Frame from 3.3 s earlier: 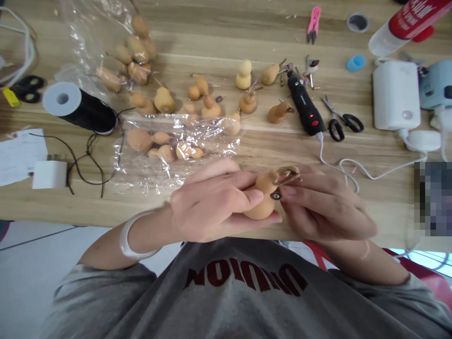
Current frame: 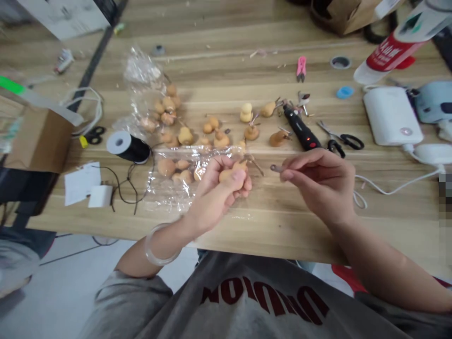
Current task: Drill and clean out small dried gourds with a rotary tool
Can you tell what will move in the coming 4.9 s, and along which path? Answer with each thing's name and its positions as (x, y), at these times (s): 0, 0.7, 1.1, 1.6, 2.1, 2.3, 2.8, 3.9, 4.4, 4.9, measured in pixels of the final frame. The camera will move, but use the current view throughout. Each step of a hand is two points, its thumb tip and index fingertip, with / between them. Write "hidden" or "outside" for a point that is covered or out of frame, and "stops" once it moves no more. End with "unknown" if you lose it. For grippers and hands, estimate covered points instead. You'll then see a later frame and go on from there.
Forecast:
small sanding drum bit: (275, 169) (275, 171) (275, 172) (275, 169) (275, 167) (275, 167) (294, 147) (284, 214) (296, 213) (269, 170)
tan gourd with curled stem: (232, 175) (253, 193) (280, 190) (242, 194) hidden hidden hidden hidden hidden hidden
round-bottomed orange gourd: (222, 140) (222, 140) (222, 140) (222, 140) (222, 140) (222, 141) (245, 165) (266, 220) (276, 227) (221, 147)
clear plastic bag of larger gourds: (180, 177) (180, 177) (180, 177) (194, 191) (230, 210) stops
left hand: (249, 171)/(233, 169) (265, 202)/(257, 181) (268, 216)/(262, 185) (279, 241)/(240, 222) (233, 163)/(238, 156) (218, 138)/(220, 125) (243, 168)/(230, 144) (280, 220)/(265, 196) (284, 225)/(283, 200) (220, 145)/(220, 132)
right hand: (281, 173)/(290, 173) (269, 197)/(260, 167) (282, 179)/(282, 179) (252, 193)/(242, 188) (267, 191)/(250, 196) (287, 168)/(273, 173) (299, 155)/(289, 152) (282, 211)/(280, 222) (293, 206)/(291, 218) (277, 171)/(268, 175)

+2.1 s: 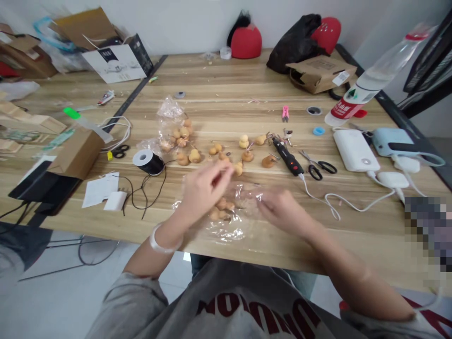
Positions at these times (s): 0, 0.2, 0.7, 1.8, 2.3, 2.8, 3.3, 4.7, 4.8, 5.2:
small sanding drum bit: (266, 182) (266, 182) (279, 167) (266, 208) (274, 207) (262, 186) (262, 186) hidden hidden hidden
round-bottomed orange gourd: (224, 158) (225, 160) (241, 176) (256, 216) (263, 221) (224, 163) hidden (271, 208) (280, 209) (307, 228)
clear plastic bag of larger gourds: (222, 209) (222, 209) (222, 209) (222, 209) (222, 209) (222, 209) (222, 209) (216, 202) stops
left hand: (233, 175)/(237, 170) (222, 158)/(224, 148) (239, 177)/(231, 160) (263, 211)/(255, 198) (266, 216)/(267, 199) (224, 162)/(224, 153) (229, 171)/(238, 160) (272, 216)/(273, 206) (279, 222)/(270, 206) (281, 239)/(253, 228)
right hand: (259, 200)/(246, 204) (276, 184)/(265, 188) (284, 173)/(276, 171) (267, 209)/(265, 215) (274, 205)/(272, 212) (270, 187)/(262, 190) (268, 187)/(261, 189) (275, 198)/(268, 193) (278, 201)/(279, 201) (292, 221)/(284, 216)

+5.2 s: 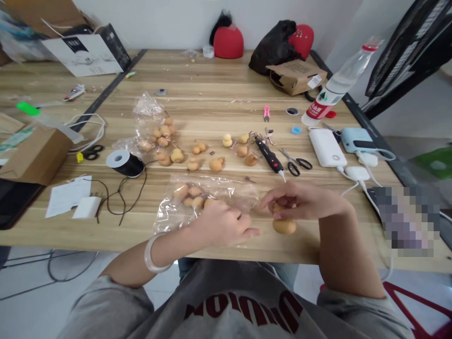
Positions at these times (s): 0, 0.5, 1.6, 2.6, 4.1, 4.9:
small sanding drum bit: hidden (246, 183) hidden (250, 221) (241, 173) (241, 173)
brown gourd with stem: (250, 160) (250, 160) (242, 188) (250, 221) (259, 164) hidden
left hand: (260, 235)/(235, 227) (258, 231)/(232, 231) (245, 230)/(226, 207) (237, 227)/(221, 227) (226, 154)/(227, 151) (205, 149)/(209, 146)
right hand: (270, 216)/(263, 213) (240, 215)/(224, 216) (246, 184)/(248, 185) (253, 220)/(239, 227) (274, 182)/(277, 163) (238, 152)/(240, 145)

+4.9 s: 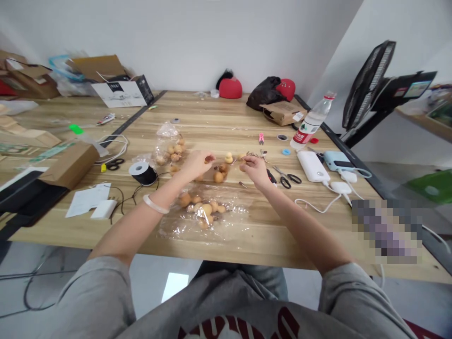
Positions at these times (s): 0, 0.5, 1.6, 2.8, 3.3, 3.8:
yellow pear-shaped gourd: hidden hidden (184, 170) (183, 164) (197, 168) (206, 176)
left hand: (211, 163)/(215, 161) (182, 162)/(189, 160) (188, 177)/(188, 166) (187, 169)/(188, 162) (201, 176)/(194, 168) (208, 184)/(202, 176)
right hand: (238, 166)/(240, 161) (220, 150)/(216, 148) (194, 170)/(187, 162) (226, 186)/(232, 175) (238, 171)/(233, 167) (217, 170)/(217, 165)

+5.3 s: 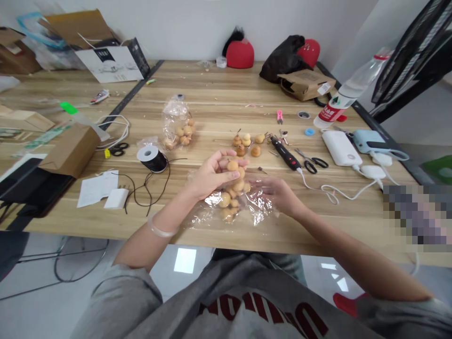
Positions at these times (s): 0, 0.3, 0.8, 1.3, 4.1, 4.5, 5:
clear plastic bag of larger gourds: (230, 201) (230, 204) (227, 202) (227, 202) (205, 101) (286, 157) (259, 187)
clear plastic bag of small gourds: (178, 125) (178, 125) (178, 125) (178, 125) hidden (226, 132) (211, 120)
left hand: (240, 175)/(236, 159) (248, 187)/(238, 169) (256, 198)/(247, 189) (217, 154)/(213, 151) unknown
right hand: (250, 198)/(247, 187) (250, 200)/(246, 198) (264, 195)/(262, 183) (283, 199)/(282, 198) (200, 102)/(207, 62) (281, 166)/(275, 159) (278, 201)/(272, 179)

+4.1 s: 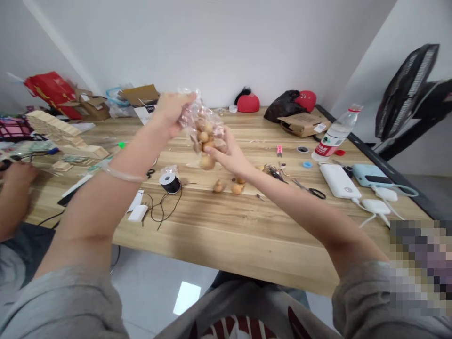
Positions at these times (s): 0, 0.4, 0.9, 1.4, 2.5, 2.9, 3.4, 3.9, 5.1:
clear plastic bag of larger gourds: (210, 146) (270, 188) (252, 212) (251, 223) (231, 215) (232, 219) (234, 222) (226, 210) (223, 218)
clear plastic bag of small gourds: hidden (231, 163) (220, 153) (220, 153) (220, 153) (220, 153) (220, 153) (220, 153) hidden
right hand: (205, 149)/(212, 125) (264, 195)/(262, 189) (267, 225)/(263, 205) (269, 225)/(260, 215) (251, 205)/(246, 202) (261, 185)/(257, 184) (252, 188)/(254, 185) (259, 198)/(255, 192) (195, 165)/(194, 164)

